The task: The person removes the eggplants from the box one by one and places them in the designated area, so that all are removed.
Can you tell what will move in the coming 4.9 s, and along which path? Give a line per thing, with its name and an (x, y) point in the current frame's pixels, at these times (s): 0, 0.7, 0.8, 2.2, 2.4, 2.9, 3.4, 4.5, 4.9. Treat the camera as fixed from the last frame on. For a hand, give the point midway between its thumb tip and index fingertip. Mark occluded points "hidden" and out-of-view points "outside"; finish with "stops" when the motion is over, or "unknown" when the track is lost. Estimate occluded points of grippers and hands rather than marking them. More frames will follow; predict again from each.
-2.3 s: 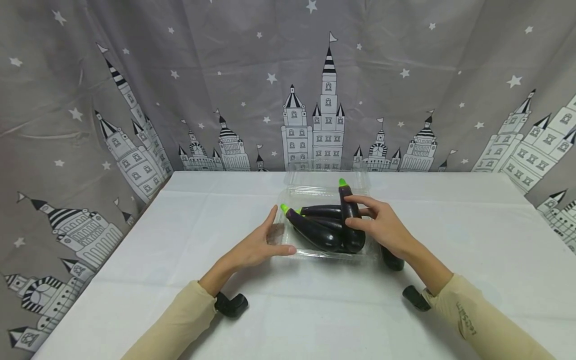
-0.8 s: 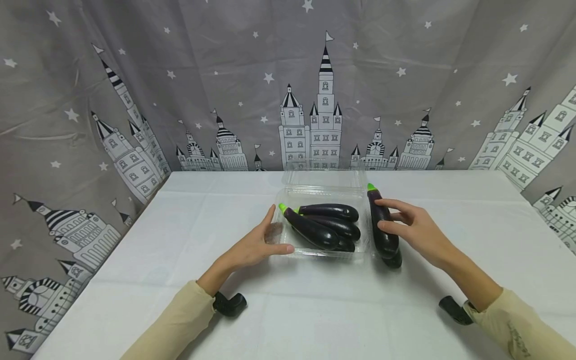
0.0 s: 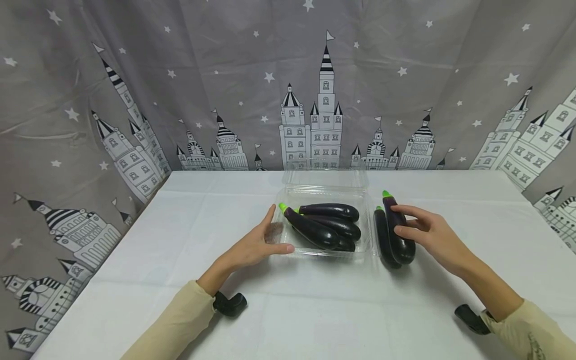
dark purple eggplant with green stem: (399, 229) (406, 232) (406, 232) (405, 238) stops
right hand: (381, 217) (388, 219) (389, 219) (388, 225) stops

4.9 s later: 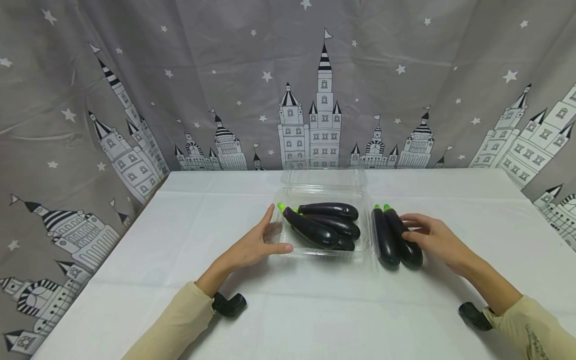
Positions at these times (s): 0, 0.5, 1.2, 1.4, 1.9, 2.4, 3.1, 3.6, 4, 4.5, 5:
right hand: (388, 225) (390, 222) (389, 217) (390, 216) (386, 215) (368, 216) (348, 221) (327, 221) (306, 224) (295, 223) (292, 225)

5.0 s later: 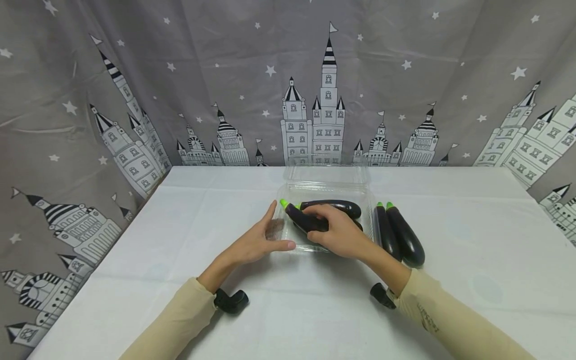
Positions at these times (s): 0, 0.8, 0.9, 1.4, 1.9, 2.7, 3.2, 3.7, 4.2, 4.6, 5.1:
dark purple eggplant with green stem: (311, 224) (312, 223) (312, 223) (315, 221) (323, 219) (328, 217) (333, 216) (334, 216) (337, 216) (338, 216) (340, 219)
right hand: (294, 223) (296, 224) (296, 223) (300, 221) (308, 218) (311, 213) (316, 209) (318, 211) (322, 211) stops

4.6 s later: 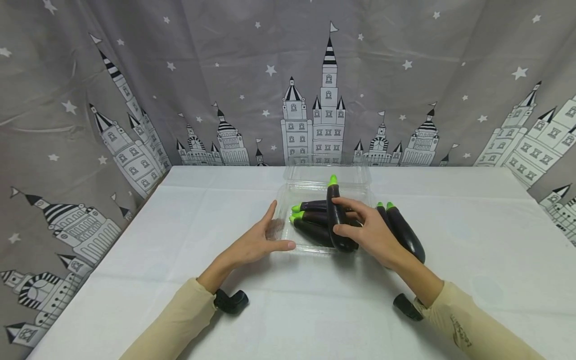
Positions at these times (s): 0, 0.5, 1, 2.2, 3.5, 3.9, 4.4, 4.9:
dark purple eggplant with green stem: (338, 216) (340, 219) (352, 221) (388, 226) (429, 231) stops
right hand: (322, 213) (323, 215) (335, 217) (370, 220) (410, 221) stops

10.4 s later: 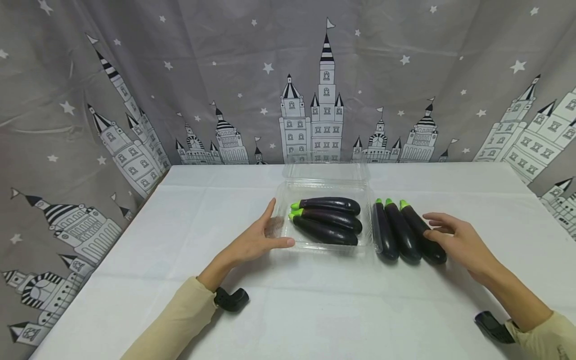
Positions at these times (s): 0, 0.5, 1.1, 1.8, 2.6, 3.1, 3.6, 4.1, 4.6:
right hand: (413, 222) (412, 218) (385, 222) (365, 228) (320, 219) (308, 223) stops

